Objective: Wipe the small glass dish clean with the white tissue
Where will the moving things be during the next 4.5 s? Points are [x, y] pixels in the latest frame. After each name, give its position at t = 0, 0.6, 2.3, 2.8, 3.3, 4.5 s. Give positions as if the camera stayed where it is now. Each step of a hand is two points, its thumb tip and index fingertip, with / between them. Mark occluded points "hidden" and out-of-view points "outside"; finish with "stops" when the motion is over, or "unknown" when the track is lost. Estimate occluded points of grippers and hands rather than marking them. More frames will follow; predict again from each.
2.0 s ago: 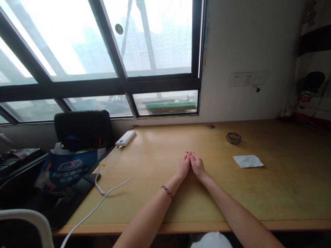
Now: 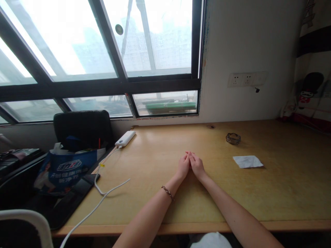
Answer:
small glass dish: [233, 138] [233, 138] [223, 134] [165, 140] [154, 141] [154, 141]
white tissue: [248, 162] [248, 162] hidden [208, 166] [206, 167] [202, 167]
left hand: [191, 153]/[195, 155] [193, 156]/[194, 154] [221, 140]/[223, 138] [166, 144]/[168, 141] [155, 144]/[157, 143] [208, 186]/[204, 168]
right hand: [191, 154]/[186, 152] [198, 156]/[198, 149] unknown

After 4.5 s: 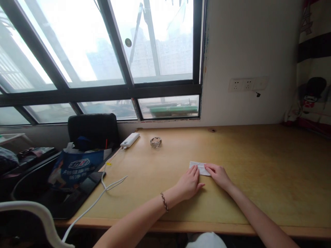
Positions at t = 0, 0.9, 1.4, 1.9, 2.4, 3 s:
white tissue: [200, 169] [147, 167] stops
left hand: [205, 187]/[202, 170] [144, 176]/[148, 170] [190, 158]/[194, 157] [199, 157]/[201, 162] stops
right hand: [207, 168]/[203, 167] [210, 168]/[206, 168] [201, 156]/[197, 165] [197, 156]/[198, 164] stops

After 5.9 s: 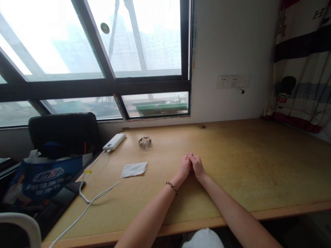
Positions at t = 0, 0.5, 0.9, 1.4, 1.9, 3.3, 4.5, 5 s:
white tissue: [134, 169] [134, 169] [164, 155] [189, 157] [189, 154] [188, 154] [191, 156] [181, 163]
left hand: [193, 154]/[194, 161] [170, 151]/[160, 147] [183, 158]/[181, 153] [184, 159]/[184, 159] [190, 160]/[192, 157] [188, 156]/[189, 153] [172, 149]/[174, 151] [151, 147]/[149, 142]
right hand: [188, 154]/[189, 162] [190, 152]/[191, 162] [191, 153]/[192, 161] [191, 157]/[190, 158] [190, 154]/[189, 157] [195, 149]/[191, 149] [192, 155]/[192, 154] [184, 159]/[184, 161]

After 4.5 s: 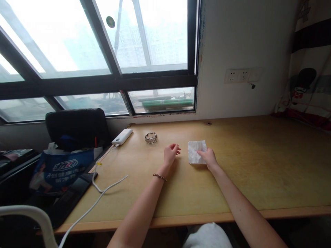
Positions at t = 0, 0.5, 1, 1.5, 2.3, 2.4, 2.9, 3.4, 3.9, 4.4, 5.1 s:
small glass dish: [151, 138] [151, 138] [180, 140] [198, 147] [187, 148] [186, 149] [191, 151] [189, 153] [189, 155] [190, 151] [191, 151]
white tissue: [197, 152] [188, 158] [193, 150] [200, 146] [194, 156] [194, 157] [197, 149] [196, 155] [194, 163] [195, 162] [195, 160]
left hand: [178, 145]/[179, 146] [157, 142]/[155, 137] [182, 149]/[185, 145] [198, 156]/[189, 146] [192, 153]/[186, 150] [192, 154]/[185, 151] [195, 157]/[189, 153] [196, 159]/[191, 155] [187, 151]/[189, 155] [192, 153]/[192, 154] [193, 155]/[195, 153]
right hand: [198, 151]/[198, 150] [190, 155]/[189, 156] [197, 146]/[193, 146] [203, 144]/[199, 145] [196, 150]/[193, 147] [195, 151]/[191, 149] [199, 147]/[197, 144] [196, 150]/[196, 153] [194, 151]/[196, 160] stops

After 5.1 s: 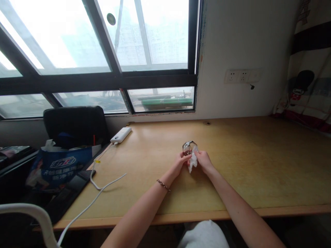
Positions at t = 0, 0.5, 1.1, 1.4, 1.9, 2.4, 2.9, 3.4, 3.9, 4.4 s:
small glass dish: [189, 149] [188, 149] [189, 151] [190, 151] [189, 156] [190, 152] [188, 154] [189, 159] [191, 153] [194, 155]
white tissue: [193, 159] [193, 157] [192, 160] [193, 160] [194, 159] [194, 160] [191, 161] [193, 158] [196, 157] [197, 149]
left hand: [191, 154]/[193, 152] [189, 152]/[192, 154] [189, 151]/[190, 150] [192, 155]/[192, 150] [189, 152]/[191, 156] [190, 154]/[191, 147] [186, 150]/[191, 155] [186, 151]/[192, 158] [192, 157]/[192, 149] [193, 156]/[192, 155]
right hand: [194, 150]/[193, 158] [196, 148]/[195, 155] [192, 151]/[191, 157] [193, 151]/[192, 157] [193, 151]/[194, 153] [195, 149]/[194, 158] [191, 152]/[192, 156] [191, 153]/[192, 153] [193, 149]/[195, 157] [198, 150]/[197, 150]

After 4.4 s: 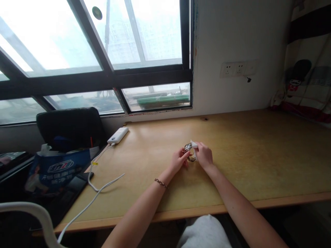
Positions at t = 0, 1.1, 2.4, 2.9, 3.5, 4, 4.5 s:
left hand: [190, 153]/[190, 152] [189, 152]/[189, 150] [191, 155]/[185, 150] [189, 152]/[187, 148] [192, 156]/[188, 150] stops

